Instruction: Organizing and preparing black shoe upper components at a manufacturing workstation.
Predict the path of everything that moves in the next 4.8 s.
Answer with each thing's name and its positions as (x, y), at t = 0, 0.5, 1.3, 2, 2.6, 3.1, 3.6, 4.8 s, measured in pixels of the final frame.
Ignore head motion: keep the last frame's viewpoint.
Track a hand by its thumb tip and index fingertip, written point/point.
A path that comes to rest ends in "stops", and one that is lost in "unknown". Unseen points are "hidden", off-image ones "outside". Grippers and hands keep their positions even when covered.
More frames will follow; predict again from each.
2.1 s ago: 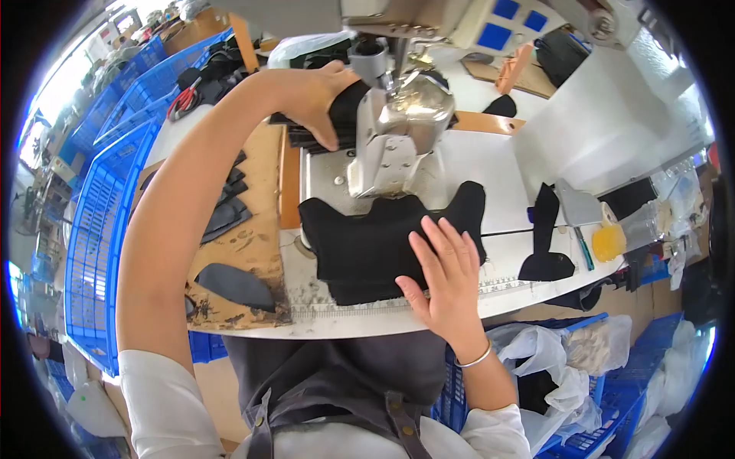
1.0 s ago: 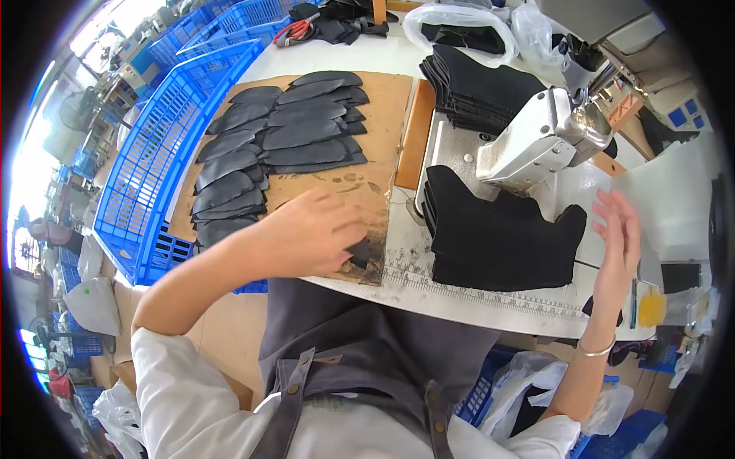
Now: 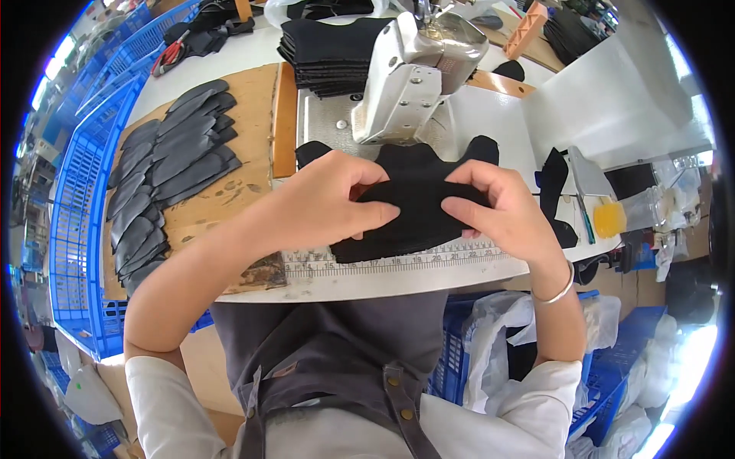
small black oval reinforcement piece: (420, 207) (416, 200) (405, 205) (396, 207) (416, 203) (425, 207) (432, 203) outside
black notched shoe upper panel: (408, 170) (408, 170) (408, 170) (408, 170) (408, 170) (408, 170) (410, 180) outside
left hand: (392, 218)/(372, 218) (406, 221)/(358, 204) (393, 219)/(357, 203) (376, 217)/(349, 208) (396, 264)/(408, 212) (403, 274)/(428, 218) (413, 270)/(429, 212) (313, 21)/outside
right hand: (442, 206)/(445, 196) (435, 222)/(442, 191) (425, 233)/(439, 188) (427, 231)/(444, 188) (424, 227)/(439, 184) (464, 206)/(480, 209) (471, 203)/(491, 191) (441, 221)/(445, 193)

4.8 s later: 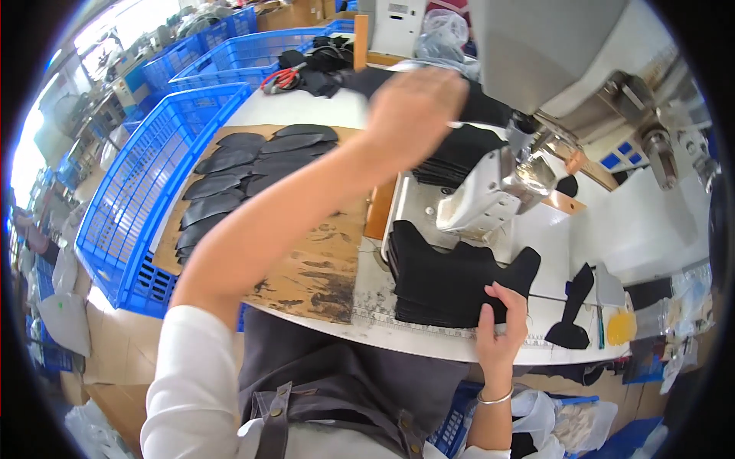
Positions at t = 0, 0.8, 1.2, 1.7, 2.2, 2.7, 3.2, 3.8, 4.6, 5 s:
black notched shoe upper panel: (442, 98) (460, 144) stops
row of overlapping black oval pieces: (293, 155) (293, 155) (293, 155) (293, 155) (293, 155) (304, 158) (341, 120) (317, 235) (322, 230) (322, 230)
left hand: (439, 121)/(452, 95) (320, 187)/(317, 168) (317, 195)/(318, 174) (317, 187)/(317, 172) (228, 220)/(225, 201) (227, 262)/(216, 232) (224, 252)/(205, 214) (290, 307)/(287, 289) (273, 285)/(263, 273) (275, 273)/(274, 263)
right hand: (486, 309)/(496, 287) (490, 311)/(495, 293) (490, 310)/(493, 293) (491, 312)/(493, 296) (346, 255)/(352, 241) (264, 203)/(269, 196) (356, 94)/(364, 97) (321, 302)/(319, 296) (307, 310)/(302, 298) (294, 294)/(295, 274)

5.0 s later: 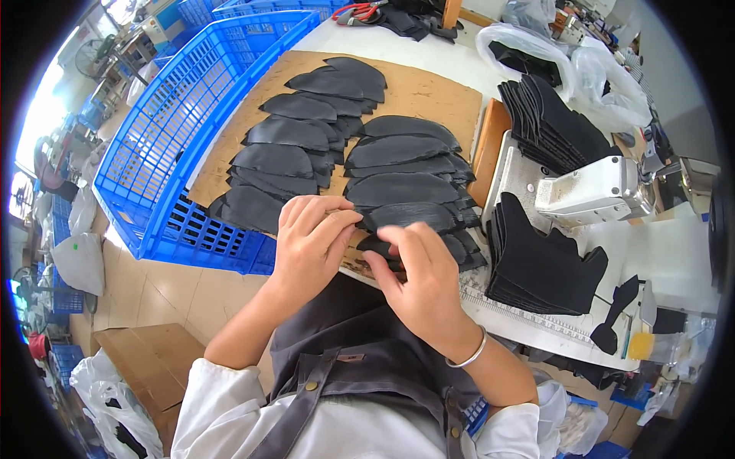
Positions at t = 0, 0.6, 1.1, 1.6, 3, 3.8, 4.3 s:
small black oval reinforcement piece: (423, 248) (498, 197) (550, 265) (552, 279) (539, 280) stops
left hand: (348, 228)/(351, 218) (376, 240)/(379, 197) (534, 286)/(533, 249) (537, 283)/(514, 259) (523, 278)/(508, 262) (518, 279)/(516, 261) (497, 270)/(512, 249)
right hand: (374, 257)/(385, 236) (533, 196)/(543, 196) (588, 292)/(603, 292) (560, 299)/(574, 269) (543, 301)/(568, 272) stops

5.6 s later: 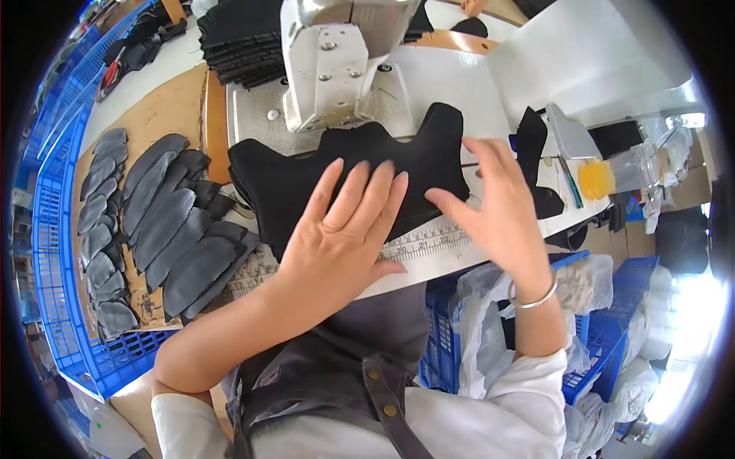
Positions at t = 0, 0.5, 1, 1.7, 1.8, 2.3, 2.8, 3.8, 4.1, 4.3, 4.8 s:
small black oval reinforcement piece: (379, 197) (394, 193) outside hidden hidden hidden hidden hidden hidden hidden hidden
black notched shoe upper panel: (356, 170) (398, 163) outside (238, 22) stops
small black oval reinforcement piece: (201, 273) (201, 273) (201, 273) (201, 273) (201, 273) (211, 254) (198, 278) (209, 233) (373, 119) (322, 248) (374, 214)
left hand: (391, 272)/(404, 181) (374, 249)/(376, 176) (184, 20)/outside (182, 304)/(161, 314) (188, 311)/(169, 318) (177, 302)/(166, 302) (195, 303)/(162, 283) (183, 309)/(177, 295) (175, 304)/(155, 294) (206, 309)/(161, 245) (353, 243)/(325, 223)
right hand: (437, 194)/(465, 157) (453, 203)/(495, 137) (401, 220)/(396, 192) (297, 310)/(275, 306) (263, 323)/(238, 316) (179, 298)/(183, 289) (184, 278)/(191, 276) (215, 208)/(221, 210) (415, 121)/(406, 110) (372, 227)/(382, 197) (399, 228)/(399, 187)

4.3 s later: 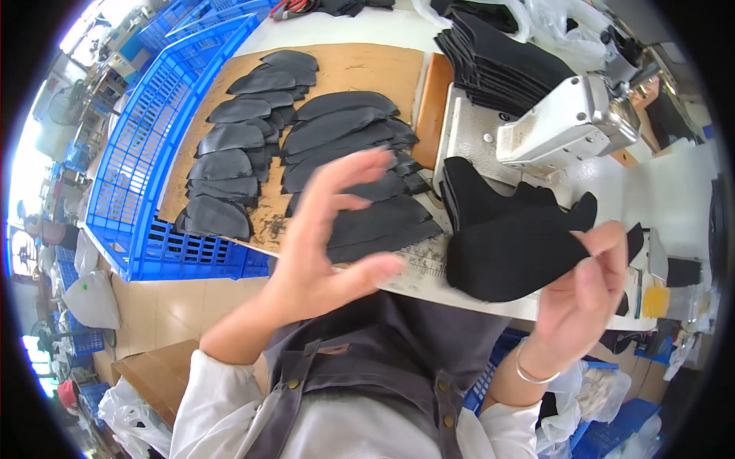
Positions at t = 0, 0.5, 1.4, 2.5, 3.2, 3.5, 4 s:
small black oval reinforcement piece: (511, 258) (529, 252) (529, 244) (518, 242) (528, 242) stops
left hand: (397, 261)/(384, 183) (521, 265)/(502, 241) (510, 258)/(492, 229) (496, 247)/(476, 231) (495, 296)/(531, 236) (496, 302)/(535, 251) (499, 303)/(536, 260)
right hand: (586, 257)/(588, 244) (545, 269)/(554, 241) (537, 266)/(551, 238) (531, 267)/(551, 228) (535, 259)/(552, 231) (560, 248)/(569, 255) (557, 253)/(568, 259)

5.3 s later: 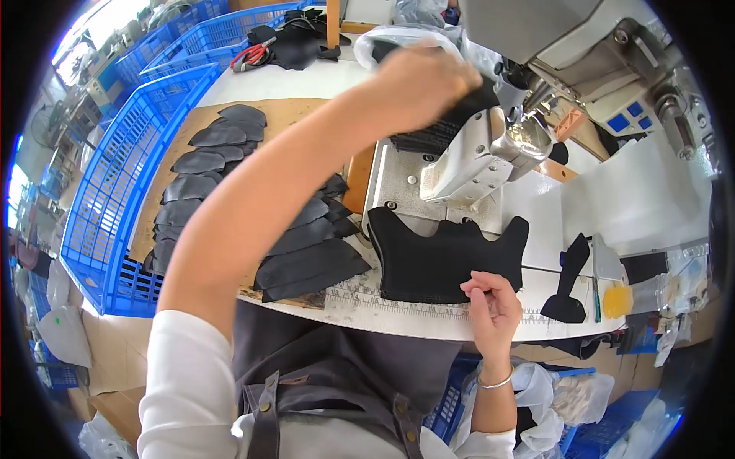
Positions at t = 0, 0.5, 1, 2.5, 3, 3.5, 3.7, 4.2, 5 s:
small black oval reinforcement piece: hidden (288, 213) (325, 215) (480, 279) (469, 275) (468, 278) (468, 277) (458, 279) (452, 279)
left hand: (438, 107)/(462, 85) (251, 189)/(236, 190) (341, 219)/(323, 199) (467, 307)/(450, 288) (460, 293)/(430, 277) (460, 296)/(433, 275) (459, 296)/(434, 275) (430, 294)/(407, 279) (414, 290)/(445, 258)
right hand: (473, 290)/(473, 274) (478, 296)/(477, 288) (360, 244)/(352, 224) (488, 297)/(491, 278) (476, 295)/(479, 269) (477, 297)/(481, 271) (475, 298)/(479, 271) (472, 301)/(481, 266) (469, 296)/(479, 265)

